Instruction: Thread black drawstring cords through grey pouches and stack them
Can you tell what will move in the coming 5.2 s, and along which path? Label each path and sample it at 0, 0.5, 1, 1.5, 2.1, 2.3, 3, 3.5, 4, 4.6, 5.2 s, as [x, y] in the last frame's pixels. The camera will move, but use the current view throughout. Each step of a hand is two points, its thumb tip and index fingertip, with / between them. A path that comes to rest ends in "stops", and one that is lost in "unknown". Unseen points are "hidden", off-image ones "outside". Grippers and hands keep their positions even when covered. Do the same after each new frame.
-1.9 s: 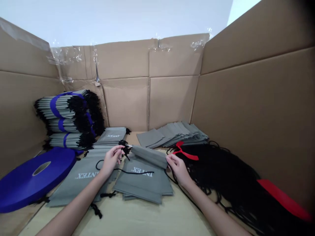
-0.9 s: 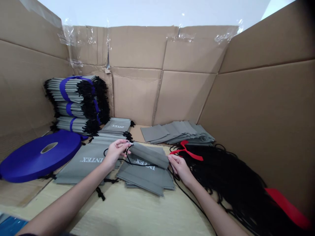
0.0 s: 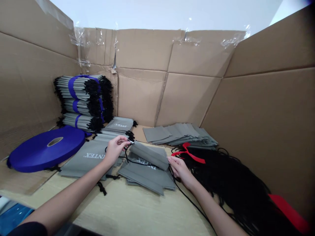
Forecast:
grey fabric pouch: [149, 156] [149, 156] [148, 157] [148, 159] [133, 152] [133, 152] [138, 153] [143, 157] [142, 157] [148, 153] [151, 171]
black drawstring cord: [130, 161] [128, 160] [126, 157] [176, 186] [167, 174] [168, 173] [174, 181] [165, 165] [172, 180] [170, 175] [163, 175]
thin metal threading needle: [132, 143] [130, 143] [146, 150] [165, 159] [182, 159] [184, 159] [181, 158] [173, 158] [164, 158] [180, 163] [201, 170]
left hand: [130, 142]/[128, 139] [123, 134]/[123, 135] [112, 135]/[108, 129] [136, 152]/[137, 152] [122, 143]/[119, 148] [123, 144]/[120, 149] [128, 149]/[123, 152] [131, 154]/[127, 157] [132, 154]/[128, 157] [135, 159]/[136, 153] [152, 164]/[153, 163]

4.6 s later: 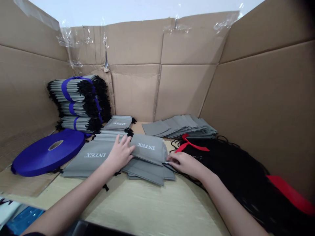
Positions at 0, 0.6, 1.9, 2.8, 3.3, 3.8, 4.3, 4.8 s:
grey fabric pouch: [147, 148] [149, 165] stops
black drawstring cord: [170, 167] [162, 167] [163, 171] [164, 169] [164, 170] [164, 170] [163, 170] [161, 170]
thin metal threading needle: [177, 154] [198, 159] [208, 168] [211, 168] [212, 168] [212, 169] [215, 169] [219, 175]
left hand: [134, 154]/[134, 149] [150, 158]/[151, 157] [151, 158]/[153, 158] [151, 156]/[152, 156] [150, 157]/[152, 156] [152, 156]/[152, 157] [152, 157]/[151, 159] [150, 157]/[149, 159]
right hand: [170, 161]/[167, 163] [165, 159]/[160, 158] [166, 162]/[159, 159] [166, 161]/[160, 157] [167, 162]/[160, 158] [166, 162]/[159, 157] stops

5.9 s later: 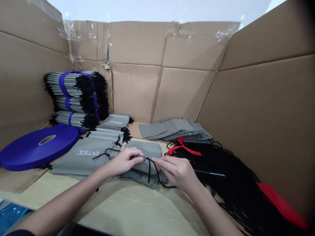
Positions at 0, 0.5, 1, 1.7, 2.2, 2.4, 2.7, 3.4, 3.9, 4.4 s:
grey fabric pouch: [142, 167] [142, 167] [142, 167] [142, 166] [142, 166] [142, 166] [141, 166] [140, 166] [135, 163] [132, 164]
thin metal threading needle: [209, 173] [208, 173] [207, 173] [206, 174] [206, 175] [206, 175] [210, 175] [217, 180] [208, 185] [208, 184]
right hand: [160, 165]/[152, 160] [160, 165]/[152, 160] [159, 165]/[152, 160] [158, 165]/[152, 160] [158, 165]/[152, 160] [159, 165]/[152, 160] [161, 164]/[153, 159] [163, 165]/[153, 160] [154, 164]/[151, 165] [154, 164]/[153, 167]

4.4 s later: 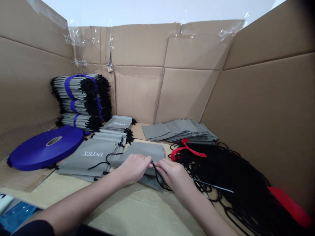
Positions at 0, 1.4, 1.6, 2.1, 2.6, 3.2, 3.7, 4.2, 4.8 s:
grey fabric pouch: [136, 165] [137, 162] [137, 162] [133, 164] [132, 163] [133, 158] [131, 164] [123, 156] [125, 163]
black drawstring cord: [157, 176] [161, 175] [157, 176] [161, 176] [156, 174] [157, 172] [161, 169] [155, 169] [156, 171]
thin metal threading needle: [214, 186] [177, 155] [175, 158] hidden hidden [172, 157] [170, 156] [169, 156] [159, 159]
left hand: [150, 163]/[146, 166] [144, 155]/[139, 158] [144, 154]/[138, 158] [144, 157]/[138, 162] [142, 155]/[135, 161] [139, 151]/[134, 155] [145, 158]/[140, 162] [139, 152]/[135, 155] [141, 159]/[138, 161]
right hand: [157, 165]/[157, 168] [188, 153]/[182, 157] [186, 155]/[181, 160] [178, 158]/[174, 163] [174, 158]/[172, 164] [177, 154]/[174, 156] [167, 161]/[164, 165] [176, 152]/[174, 156] [168, 156]/[163, 159]

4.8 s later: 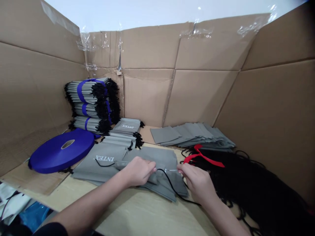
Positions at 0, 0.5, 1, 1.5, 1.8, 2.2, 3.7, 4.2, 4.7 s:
grey fabric pouch: [137, 172] [135, 172] [140, 173] [159, 159] [156, 159] [155, 161] [153, 159] [158, 155] [158, 156]
black drawstring cord: [170, 183] [169, 179] [171, 177] [132, 161] [131, 161] [132, 153] [130, 137] [135, 142] [130, 148]
thin metal threading needle: [173, 170] [163, 171] [165, 171] [185, 161] [182, 160] [134, 150] [133, 142] [138, 136] [135, 142]
left hand: [154, 168]/[150, 171] [155, 170]/[151, 171] [159, 170]/[154, 170] [136, 154]/[134, 154] [135, 153]/[133, 155] [134, 145]/[132, 150] [129, 143]/[129, 142] [132, 145]/[133, 143] [132, 145]/[130, 142]
right hand: [183, 168]/[177, 170] [176, 170]/[171, 174] [175, 169]/[171, 173] [193, 159]/[190, 165] [180, 163]/[180, 162] [175, 165]/[175, 168] [173, 163]/[173, 165] [180, 160]/[179, 161] [180, 160]/[180, 161]

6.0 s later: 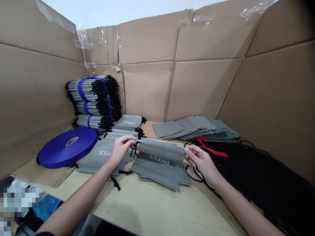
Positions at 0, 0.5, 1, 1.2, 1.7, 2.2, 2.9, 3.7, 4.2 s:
grey fabric pouch: [161, 150] [160, 152] [160, 153] [162, 153] [165, 148] [161, 149] [166, 154] [161, 140] [167, 134]
black drawstring cord: [134, 147] [133, 150] [134, 152] [137, 153] [143, 147] [196, 171] [199, 157] [197, 149] [196, 135]
thin metal threading needle: [139, 141] [138, 143] [139, 144] [140, 145] [143, 140] [163, 143] [196, 148] hidden hidden
left hand: [135, 141]/[136, 141] [135, 143]/[135, 142] [137, 144]/[135, 139] [138, 145]/[139, 143] [129, 135]/[126, 129] [144, 150]/[140, 150] [151, 157]/[145, 160] [143, 138]/[148, 135] [149, 134]/[152, 141]
right hand: [185, 149]/[185, 152] [183, 150]/[183, 154] [184, 151]/[184, 153] [185, 150]/[185, 153] [188, 148]/[187, 151] [187, 149]/[181, 150] [203, 143]/[201, 142] [199, 139]/[197, 137] [194, 127]/[193, 124]

